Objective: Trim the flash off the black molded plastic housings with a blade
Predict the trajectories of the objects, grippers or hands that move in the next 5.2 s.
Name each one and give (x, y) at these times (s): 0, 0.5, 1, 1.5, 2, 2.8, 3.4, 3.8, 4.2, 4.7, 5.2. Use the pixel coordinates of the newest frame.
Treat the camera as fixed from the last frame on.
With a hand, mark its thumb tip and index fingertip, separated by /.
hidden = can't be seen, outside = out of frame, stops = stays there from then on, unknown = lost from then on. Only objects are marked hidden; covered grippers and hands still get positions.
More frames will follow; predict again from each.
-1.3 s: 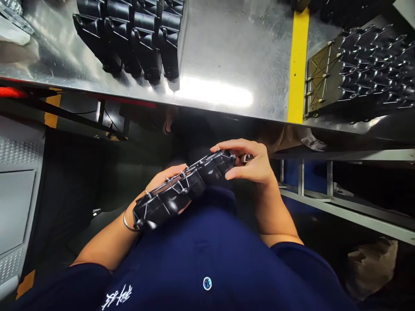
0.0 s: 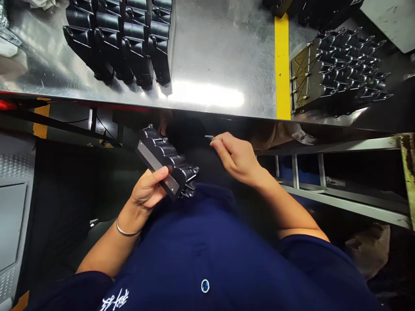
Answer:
black molded plastic housing: (166, 162) (168, 161) (164, 155) (179, 165) (179, 172) (170, 157) (173, 159) (170, 158) (169, 158) (152, 154) (128, 156)
metal trimming knife: (217, 139) (206, 162) (212, 152) (226, 149) (227, 158) (198, 153) (208, 160) (209, 160) (206, 152) (202, 158) (200, 166)
left hand: (171, 167)/(169, 162) (171, 166)/(174, 163) (162, 159)/(161, 146) (167, 165)/(173, 158) (172, 173)/(179, 165) (168, 163)/(166, 157) (165, 165)/(165, 162) (167, 164)/(165, 163) (173, 161)/(170, 161) (170, 165)/(168, 166) (173, 169)/(165, 181)
right hand: (211, 145)/(210, 149) (192, 184)/(206, 168) (183, 169)/(199, 163) (206, 155)/(211, 160) (207, 171)/(221, 173) (194, 154)/(190, 162) (204, 162)/(200, 164) (205, 162)/(200, 165) (203, 156)/(197, 161) (202, 158)/(199, 168) (197, 167)/(205, 182)

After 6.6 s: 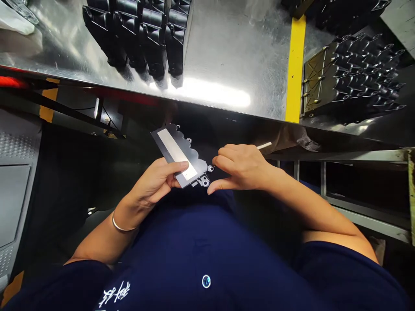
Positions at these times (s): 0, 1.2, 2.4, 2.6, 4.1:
black molded plastic housing: (180, 155) (198, 163) (193, 181) (195, 182) (195, 178)
metal trimming knife: (241, 154) (229, 172) (208, 167) (209, 172) (214, 178)
left hand: (192, 165)/(189, 165) (185, 152)/(190, 163) (198, 165)/(191, 167) (198, 165)/(191, 169) (194, 157)/(190, 165)
right hand: (207, 192)/(219, 167) (212, 170)/(202, 153) (211, 165)/(214, 178) (209, 170)/(215, 183) (201, 190)/(223, 181)

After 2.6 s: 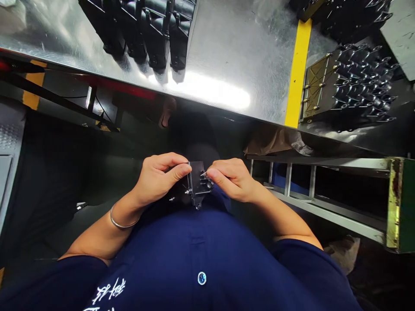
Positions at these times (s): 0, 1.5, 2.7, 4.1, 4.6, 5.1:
black molded plastic housing: (193, 184) (193, 179) (186, 171) (192, 172) (189, 159) (191, 153)
metal trimming knife: (207, 174) (212, 180) (210, 152) (209, 173) (215, 171) (233, 159)
left hand: (197, 167)/(189, 170) (194, 158)/(189, 166) (191, 136)/(185, 155) (190, 148)/(186, 159) (175, 144)/(175, 151) (184, 160)/(187, 156)
right hand: (208, 172)/(213, 185) (200, 192)/(221, 182) (213, 155)/(208, 158) (211, 175)/(218, 186) (199, 183)/(210, 172) (202, 168)/(209, 151)

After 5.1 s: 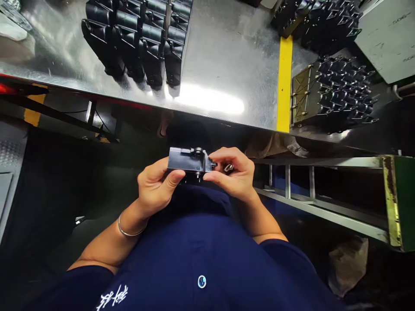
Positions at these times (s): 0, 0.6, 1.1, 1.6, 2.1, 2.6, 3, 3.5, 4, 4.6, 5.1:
black molded plastic housing: (189, 163) (209, 120) (189, 43) stops
black molded plastic housing: (306, 95) (306, 95) (306, 95) (311, 93) (212, 118) (204, 129) stops
metal trimming knife: (228, 168) (237, 138) (213, 32) (234, 90) (249, 134) (252, 108) (255, 106) (256, 101) (255, 106) (257, 107) (257, 109)
left hand: (183, 171)/(186, 167) (174, 130)/(179, 124) unknown
right hand: (200, 177)/(206, 162) (216, 131)/(217, 117) (202, 36)/(214, 32) (313, 103)/(318, 103) (230, 124)/(230, 123) (231, 98)/(226, 103) (228, 94)/(229, 105) (228, 92)/(231, 103) (230, 98)/(233, 108) stops

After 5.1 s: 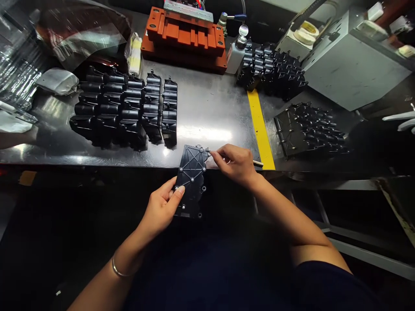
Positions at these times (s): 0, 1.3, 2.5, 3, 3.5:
black molded plastic housing: (191, 181) (191, 180) (194, 190) (195, 204) (142, 224)
metal trimming knife: (236, 159) (238, 170) (228, 165) (246, 198) (206, 192)
left hand: (186, 188)/(187, 176) (187, 187)/(187, 176) (190, 198)/(193, 185) (164, 226)/(163, 204) (159, 227)/(147, 209)
right hand: (212, 153)/(217, 160) (212, 166)/(219, 172) (218, 167)/(221, 168) (224, 200)/(219, 185) (204, 196)/(199, 186)

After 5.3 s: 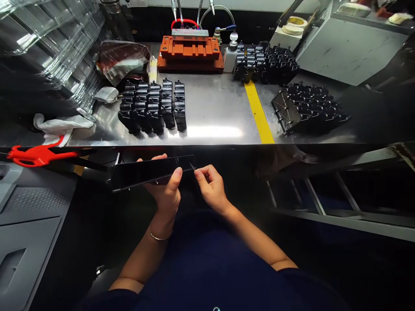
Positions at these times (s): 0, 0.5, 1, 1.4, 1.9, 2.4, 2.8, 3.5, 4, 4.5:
black molded plastic housing: (152, 172) (147, 167) (142, 162) (167, 168) (197, 199) (174, 208) (171, 213) (187, 202) (193, 204) (181, 219)
metal trimming knife: (196, 171) (206, 176) (201, 178) (205, 188) (215, 142) (233, 166) (236, 170) (214, 159) (217, 166) (244, 174)
right hand: (194, 171)/(194, 176) (205, 177)/(202, 177) (197, 176)/(194, 177) (202, 187)/(199, 189) (210, 146)/(211, 150) (219, 178)/(217, 176) (224, 183)/(220, 181) (211, 159)/(208, 165) (213, 168)/(215, 177) (227, 190)/(223, 185)

